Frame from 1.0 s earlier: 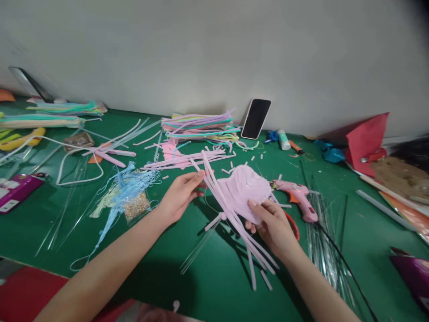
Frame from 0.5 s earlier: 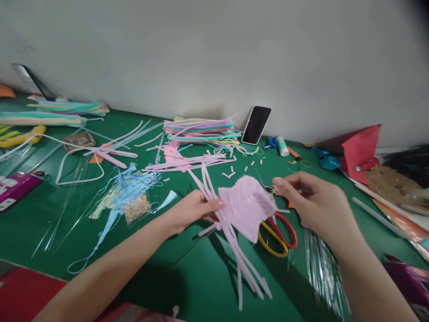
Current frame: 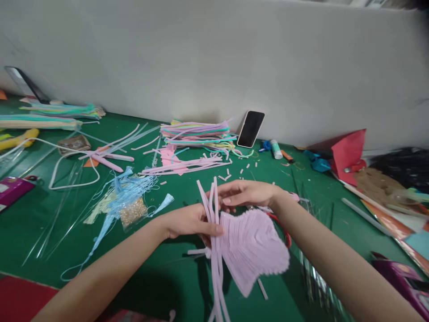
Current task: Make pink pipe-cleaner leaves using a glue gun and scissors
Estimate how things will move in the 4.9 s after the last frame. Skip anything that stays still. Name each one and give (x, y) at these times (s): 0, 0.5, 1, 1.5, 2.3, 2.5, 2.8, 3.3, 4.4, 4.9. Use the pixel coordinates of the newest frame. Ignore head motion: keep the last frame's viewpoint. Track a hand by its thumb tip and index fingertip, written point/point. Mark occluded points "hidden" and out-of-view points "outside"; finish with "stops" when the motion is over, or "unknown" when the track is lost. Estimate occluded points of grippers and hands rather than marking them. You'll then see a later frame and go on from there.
pink pipe-cleaner leaf with long strands: (240, 243) (242, 245) (237, 229) (237, 227) (233, 221) (223, 198) (223, 189) (223, 187) (226, 189) (226, 190)
left hand: (227, 234)/(227, 228) (230, 232)/(224, 237) (231, 223)/(224, 229) (229, 221)/(220, 227) (228, 212)/(217, 220) (218, 195)/(211, 203) (214, 187)/(211, 193) (213, 187)/(210, 191) (218, 195)/(213, 200) (219, 196)/(214, 200)
right hand: (223, 207)/(207, 201) (219, 207)/(221, 204) (218, 200)/(219, 200) unknown

